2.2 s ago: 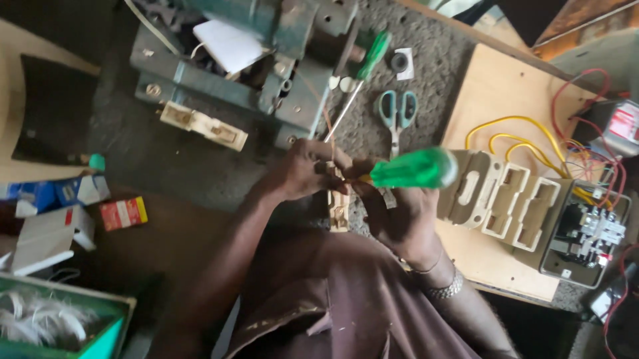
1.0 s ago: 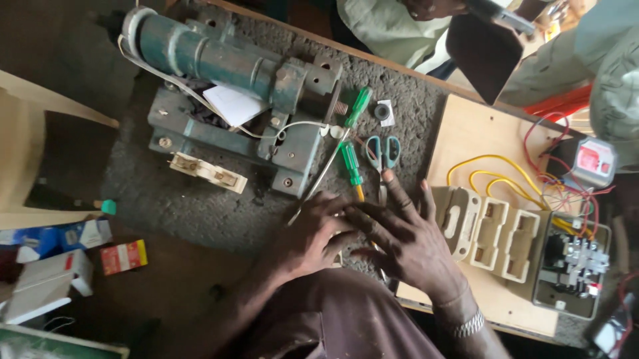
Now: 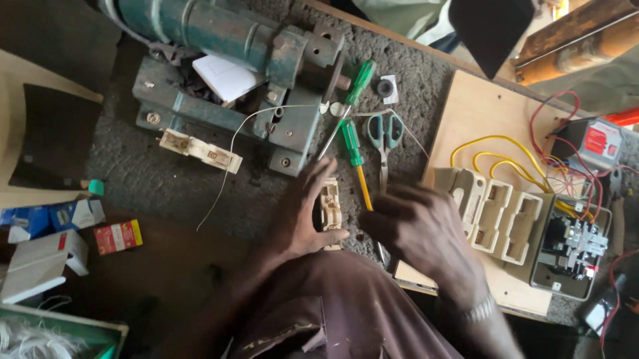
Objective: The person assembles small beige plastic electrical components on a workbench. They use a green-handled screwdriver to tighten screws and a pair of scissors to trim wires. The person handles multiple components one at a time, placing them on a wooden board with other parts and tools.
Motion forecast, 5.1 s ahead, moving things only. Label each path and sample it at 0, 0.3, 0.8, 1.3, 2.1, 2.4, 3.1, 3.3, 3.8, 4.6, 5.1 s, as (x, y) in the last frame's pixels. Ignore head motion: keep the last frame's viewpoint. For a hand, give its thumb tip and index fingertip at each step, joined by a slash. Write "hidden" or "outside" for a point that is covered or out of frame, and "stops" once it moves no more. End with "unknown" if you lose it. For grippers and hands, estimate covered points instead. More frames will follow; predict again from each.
thin fuse wire: (324, 107) (336, 132) (393, 220) (455, 315) (495, 209) (492, 208) (501, 213) (502, 213) (497, 206) stops
left hand: (346, 232)/(332, 167) (344, 231)/(342, 187) (346, 226)/(343, 185) (346, 222)/(343, 183) (339, 206)/(344, 184) (337, 203)/(344, 184) (329, 203)/(345, 189) (327, 205)/(345, 191) (326, 205)/(340, 187) (329, 204)/(343, 191) (327, 204)/(339, 193)
right hand: (369, 220)/(371, 220) (416, 200)/(415, 186) (471, 234)/(478, 215) (429, 226)/(438, 197) (354, 194)/(355, 188) (364, 209)/(353, 194) (358, 211)/(342, 199) (358, 211)/(342, 198) (364, 218)/(340, 200) (359, 212)/(339, 197) (357, 215)/(338, 201)

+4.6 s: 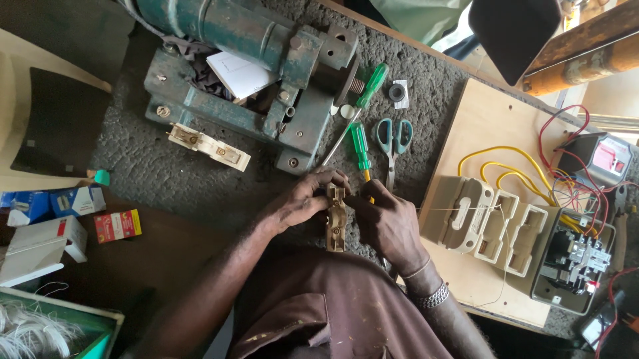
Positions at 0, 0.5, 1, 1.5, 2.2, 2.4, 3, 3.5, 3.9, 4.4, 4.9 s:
thin fuse wire: (501, 214) (498, 214) (499, 216) (497, 215) (495, 213) (498, 215) hidden hidden hidden (329, 239) (340, 241)
left hand: (332, 204)/(347, 192) (331, 203)/(343, 193) (335, 205)/(346, 189) (331, 205)/(341, 187) (336, 203)/(344, 186) (338, 200)/(346, 185) (345, 217)/(347, 194) (335, 207)/(345, 194) (336, 203)/(347, 189) (327, 219)/(329, 207) (329, 228)/(330, 217)
right hand: (363, 213)/(344, 197) (361, 216)/(343, 201) (365, 217)/(345, 202) (361, 219)/(344, 200) (357, 210)/(345, 198) (357, 206)/(347, 196) (366, 220)/(350, 212) (357, 232)/(338, 212) (344, 249)/(332, 220) (338, 251)/(316, 219) (368, 223)/(352, 198)

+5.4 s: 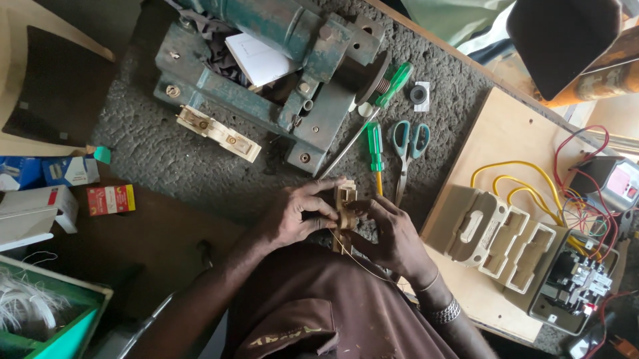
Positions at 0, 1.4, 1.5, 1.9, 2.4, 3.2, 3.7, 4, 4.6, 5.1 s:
green-handled screwdriver with yellow shaft: (378, 184) (378, 184) (378, 184) (403, 184) (520, 280) (473, 252) (474, 225) (481, 246) (458, 224) (450, 251)
thin fuse wire: (367, 269) (365, 262) (366, 263) (363, 263) (366, 264) (352, 248) hidden hidden hidden hidden
left hand: (334, 227)/(335, 218) (335, 205)/(323, 200) (335, 206)/(323, 202) (335, 207)/(324, 202) (338, 210)/(329, 207) (338, 208)/(329, 208) (340, 212)/(328, 212) (340, 213)/(330, 212) (345, 219)/(330, 220) (344, 222)/(327, 219)
right hand: (346, 239)/(350, 210) (373, 219)/(371, 201) (384, 201)/(390, 198) (400, 207)/(399, 205) (432, 241)/(440, 230) (395, 233)/(408, 223) (397, 215)/(409, 202) (404, 224)/(416, 214) (392, 211)/(406, 206) (387, 222)/(399, 223)

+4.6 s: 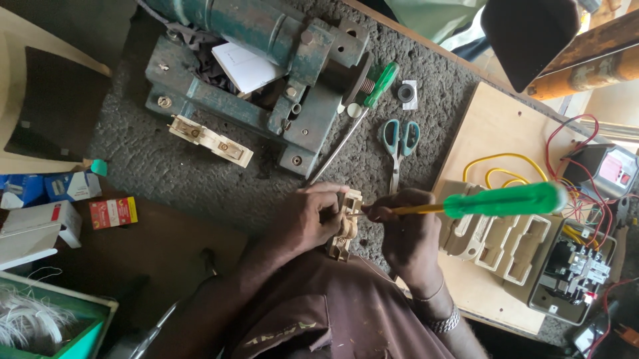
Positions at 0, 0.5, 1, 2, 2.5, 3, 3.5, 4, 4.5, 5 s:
green-handled screwdriver with yellow shaft: (441, 208) (434, 234) (461, 219) (460, 235) (427, 198) (470, 224) (484, 254) (460, 259) (462, 245) (460, 243)
left hand: (341, 217)/(326, 218) (340, 220)/(323, 218) (345, 224)/(329, 219) (341, 213)/(327, 211) (337, 212)/(329, 209) (336, 213)/(327, 211) (354, 216)/(343, 209) (348, 216)/(333, 210) (338, 218)/(335, 213) (326, 226)/(338, 210)
right hand: (385, 205)/(398, 199) (381, 216)/(392, 216) (426, 224)/(405, 221) (395, 224)/(406, 211) (381, 205)/(382, 195) (405, 219)/(411, 210) (405, 227)/(410, 217) (395, 227)/(405, 220) (397, 218)/(405, 216) (394, 218)/(401, 218)

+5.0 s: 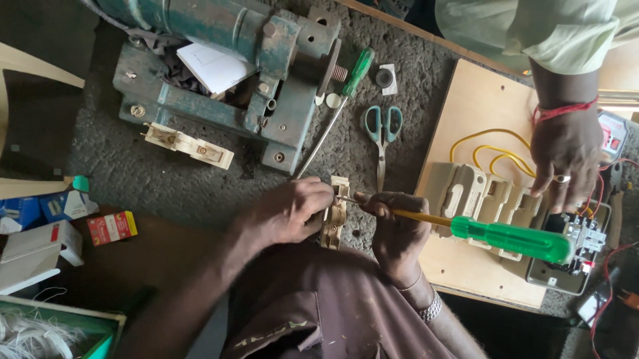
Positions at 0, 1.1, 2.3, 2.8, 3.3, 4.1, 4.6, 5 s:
green-handled screwdriver with yellow shaft: (447, 223) (443, 227) (410, 199) (391, 198) (395, 222) (387, 225) stops
beige fuse carrier: (334, 212) (336, 211) (334, 207) (337, 209) (340, 213) (340, 213) (338, 213) (331, 237)
thin fuse wire: (330, 217) (321, 203) (317, 195) (371, 252) stops
left hand: (318, 219)/(328, 202) (329, 194)/(325, 185) (311, 200)/(320, 169) (386, 206)/(389, 190) (380, 228)/(391, 205) (385, 226)/(384, 215) (377, 227)/(381, 211) (371, 219)/(377, 216)
right hand: (382, 204)/(389, 203) (378, 205)/(391, 202) (357, 199)/(368, 189) (370, 231)/(389, 173) (442, 261)/(470, 215) (388, 272)/(483, 256) (389, 257)/(451, 236) (401, 266)/(518, 217)

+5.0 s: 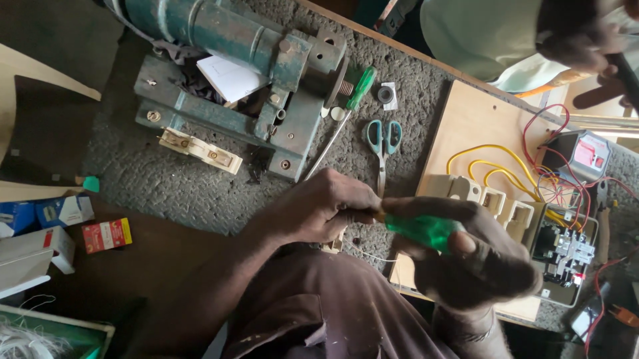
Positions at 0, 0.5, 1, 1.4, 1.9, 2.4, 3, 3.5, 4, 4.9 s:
green-handled screwdriver with yellow shaft: (387, 219) (391, 224) (389, 221) (392, 229) (392, 230) (387, 226) (408, 209) (399, 213) (386, 224) (432, 177)
beige fuse carrier: (334, 239) (332, 239) (337, 209) (331, 212) (331, 212) (332, 212) (332, 213) (331, 212) (326, 210) (325, 211)
thin fuse wire: (371, 255) (371, 255) (362, 260) (353, 259) (352, 259) (352, 260) (353, 261) (353, 259) (347, 256) (347, 264)
left hand: (372, 223)/(378, 219) (372, 220)/(377, 216) (344, 241)/(323, 186) (324, 234)/(313, 217) (324, 236)/(316, 214) (326, 238)/(317, 219) (325, 241)/(314, 224) (325, 239)/(315, 222) (322, 235)/(317, 210) (316, 229)/(312, 205)
right hand: (407, 253)/(510, 200) (444, 232)/(410, 212) (403, 238)/(389, 237) (436, 239)/(398, 226) (394, 233)/(386, 225) (418, 247)/(414, 240) (477, 244)/(459, 234) (466, 245)/(446, 238) (399, 270)/(401, 253) (432, 162)/(452, 135)

